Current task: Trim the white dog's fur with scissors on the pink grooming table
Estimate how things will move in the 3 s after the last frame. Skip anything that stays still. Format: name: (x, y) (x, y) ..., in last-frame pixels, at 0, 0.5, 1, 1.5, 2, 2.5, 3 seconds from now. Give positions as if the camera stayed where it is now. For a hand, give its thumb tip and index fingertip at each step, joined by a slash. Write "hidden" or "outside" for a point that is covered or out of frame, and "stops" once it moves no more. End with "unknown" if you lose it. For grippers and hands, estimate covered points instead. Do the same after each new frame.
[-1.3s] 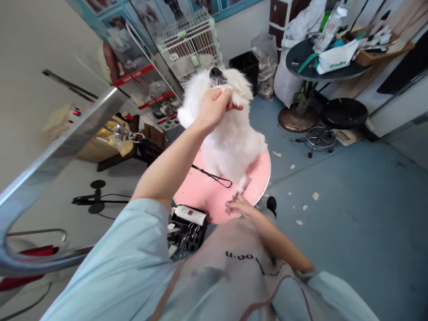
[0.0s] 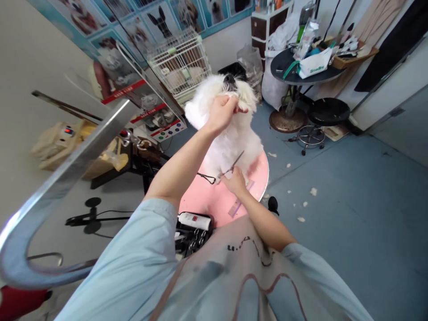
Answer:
fluffy white dog: (229, 129) (229, 128) (230, 127) (229, 127) (229, 118) stops
left hand: (243, 93)/(236, 111) (246, 96)/(240, 113) (248, 96)/(242, 112) (249, 96)/(243, 111) (255, 99)/(251, 111) (256, 99)/(251, 112) (253, 94)/(246, 108)
right hand: (226, 177)/(231, 172) (230, 175)/(231, 172) (224, 173)/(228, 169) (234, 176)/(235, 171) (235, 173)/(238, 170) (231, 172)/(235, 167) (234, 169)/(235, 165)

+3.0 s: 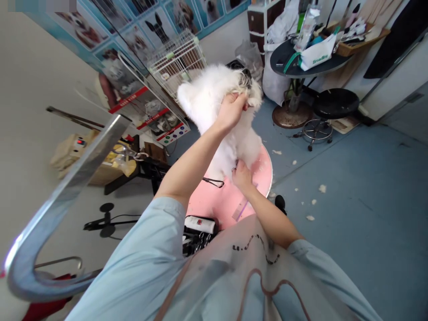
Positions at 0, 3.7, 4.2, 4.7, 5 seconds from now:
right hand: (236, 170)/(237, 166) (243, 172)/(242, 167) (245, 170)/(245, 165) (244, 171)/(244, 166) (239, 173)/(240, 168)

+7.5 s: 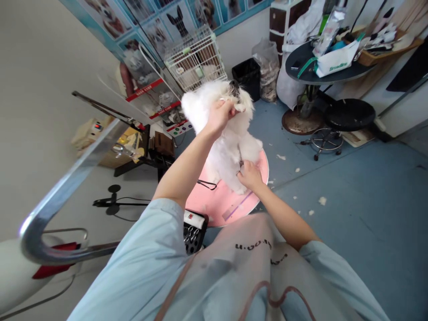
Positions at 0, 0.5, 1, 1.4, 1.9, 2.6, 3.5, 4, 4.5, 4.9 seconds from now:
silver grooming scissors: (241, 160) (248, 164) (244, 165) (242, 168) (236, 165) (242, 155) (249, 151) (255, 151) (259, 152) (255, 145)
fluffy white dog: (225, 134) (224, 134) (223, 134) (222, 134) (224, 132) (221, 123) (216, 118) (210, 128) (214, 132) (217, 130)
right hand: (243, 172)/(244, 165) (245, 171)/(245, 165) (244, 174)/(243, 168) (243, 176)/(242, 170) (237, 176)/(240, 171) (241, 171)/(244, 163) (248, 165)/(249, 158) (259, 157)/(255, 153) (261, 156)/(256, 153) (260, 150)/(255, 149)

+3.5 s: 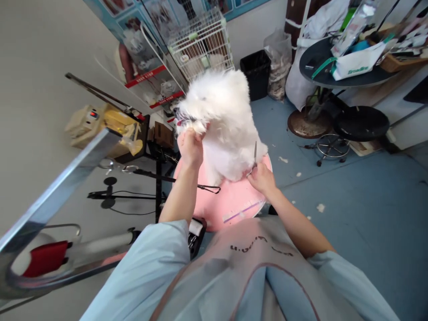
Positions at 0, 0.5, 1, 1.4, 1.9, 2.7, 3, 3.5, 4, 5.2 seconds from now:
silver grooming scissors: (255, 159) (261, 158) (265, 160) (262, 152) (267, 166) (251, 167) (250, 165) (258, 165) (261, 163) (250, 156)
fluffy white dog: (224, 125) (217, 135) (221, 140) (224, 138) (236, 134) (232, 140) (235, 142) (239, 146) (236, 148) (238, 149)
left hand: (191, 124)/(193, 142) (177, 150)/(186, 165) (195, 158)/(203, 170) (219, 163)/(227, 174) (240, 159)/(248, 170) (235, 166)/(242, 181) (248, 168)/(253, 185) (251, 175)/(256, 192) (246, 179)/(250, 194) (246, 179)/(254, 193)
right hand: (252, 173)/(254, 165) (264, 166)/(261, 161) (267, 164)/(262, 160) (266, 158)/(261, 156) (271, 175)/(266, 170) (258, 174)/(249, 172) (260, 174)/(251, 173) (266, 175)/(255, 174) (270, 169)/(257, 172) (262, 168)/(252, 165)

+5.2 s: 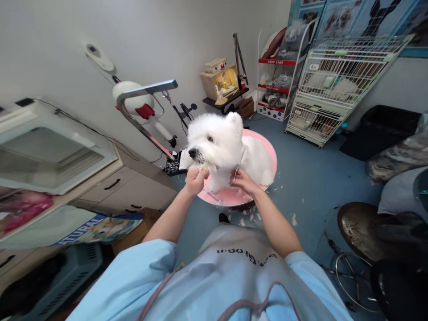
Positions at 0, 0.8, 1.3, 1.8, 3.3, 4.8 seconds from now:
silver grooming scissors: (238, 168) (241, 173) (238, 169) (241, 169) (241, 167) (220, 298)
fluffy white dog: (226, 152) (224, 154) (220, 153) (217, 155) (216, 156) (228, 196)
left hand: (206, 168)/(202, 181) (207, 170)/(204, 183) (210, 171)/(206, 183) (211, 173)/(208, 184) (213, 174)/(209, 183) (190, 292)/(198, 290)
right hand: (233, 182)/(234, 175) (235, 181)/(236, 174) (237, 180)/(235, 172) (238, 178)/(236, 170) (237, 179)/(236, 170) outside/(235, 303)

